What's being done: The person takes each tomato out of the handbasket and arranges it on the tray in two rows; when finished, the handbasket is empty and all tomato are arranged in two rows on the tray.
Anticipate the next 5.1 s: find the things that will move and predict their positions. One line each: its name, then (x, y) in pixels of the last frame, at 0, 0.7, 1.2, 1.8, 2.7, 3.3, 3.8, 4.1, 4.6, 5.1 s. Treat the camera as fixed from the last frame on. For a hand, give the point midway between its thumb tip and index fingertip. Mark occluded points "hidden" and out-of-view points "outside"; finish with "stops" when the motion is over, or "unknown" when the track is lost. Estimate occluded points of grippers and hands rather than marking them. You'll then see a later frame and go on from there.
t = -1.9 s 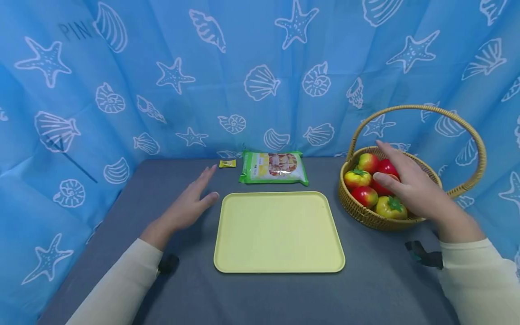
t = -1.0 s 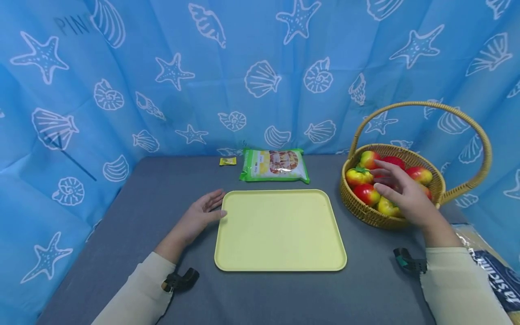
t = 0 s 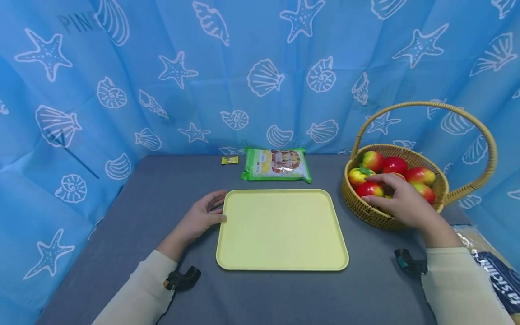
red and yellow tomato: (371, 190) (378, 174) (357, 179) (312, 185) (266, 175) (248, 193) (238, 195) stops
right hand: (369, 189) (383, 168) (359, 177) (313, 183) (264, 176) (249, 192) (240, 194) (238, 194) (242, 186) (267, 168)

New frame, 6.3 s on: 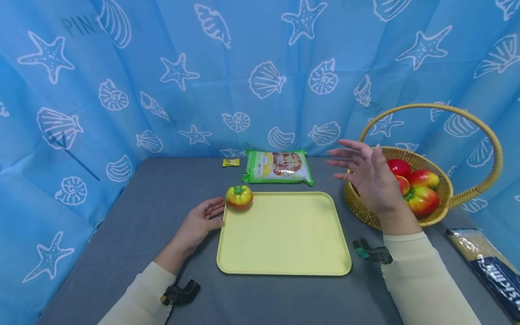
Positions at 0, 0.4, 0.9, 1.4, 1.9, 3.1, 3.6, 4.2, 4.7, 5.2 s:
red and yellow tomato: (364, 182) (364, 182) (364, 182) (364, 182) (364, 182) (365, 175) (365, 168) (347, 169) (322, 176) (296, 187)
right hand: (358, 143) (390, 138) (403, 142) (389, 149) (364, 172) (366, 170) (367, 161) (349, 165) (324, 172) (296, 184)

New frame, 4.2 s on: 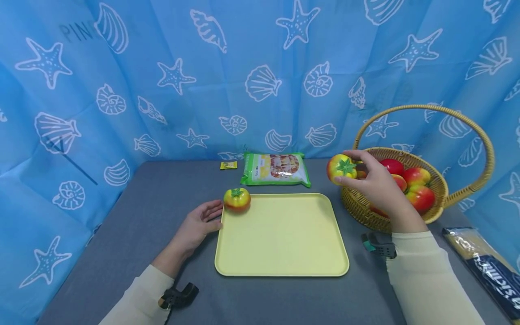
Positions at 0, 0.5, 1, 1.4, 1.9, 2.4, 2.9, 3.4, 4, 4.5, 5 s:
red and yellow tomato: (342, 170) (318, 177) (292, 188) (271, 195) (265, 196) (263, 198) stops
right hand: (345, 166) (320, 173) (293, 185) (270, 193) (266, 193) (263, 195) (265, 189) (273, 176) (292, 167) (322, 160) (359, 152)

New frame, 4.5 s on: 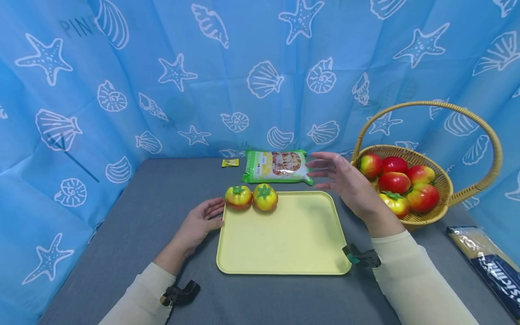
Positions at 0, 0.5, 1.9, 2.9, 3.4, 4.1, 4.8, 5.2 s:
red and yellow tomato: (394, 205) (394, 205) (394, 205) (373, 199) (372, 197) (369, 184) (343, 178) (318, 189)
right hand: (325, 158) (363, 150) (401, 163) (376, 196) (374, 198) (373, 180) (347, 176) (322, 188)

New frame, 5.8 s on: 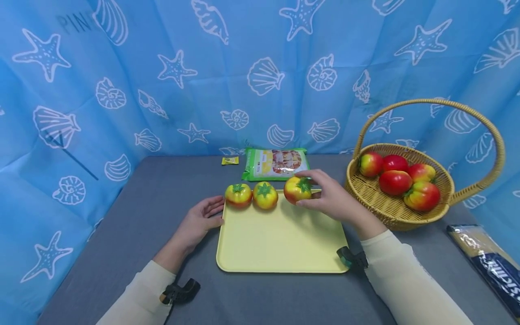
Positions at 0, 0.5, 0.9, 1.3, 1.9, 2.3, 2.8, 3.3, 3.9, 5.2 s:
right hand: (302, 189) (295, 192) (294, 194) (294, 193) (305, 177) (322, 162) (349, 150) (386, 141) (417, 141) (380, 165)

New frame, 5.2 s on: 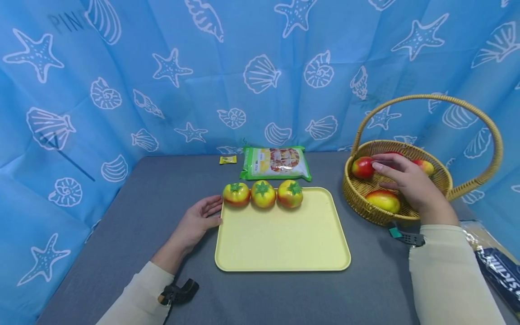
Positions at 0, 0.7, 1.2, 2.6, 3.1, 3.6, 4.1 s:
red and yellow tomato: (383, 201) (378, 200) (372, 182) (331, 179) (321, 186) (318, 187) (316, 189)
right hand: (378, 162) (373, 194) (373, 176) (336, 176) (325, 183) (317, 184) (317, 186)

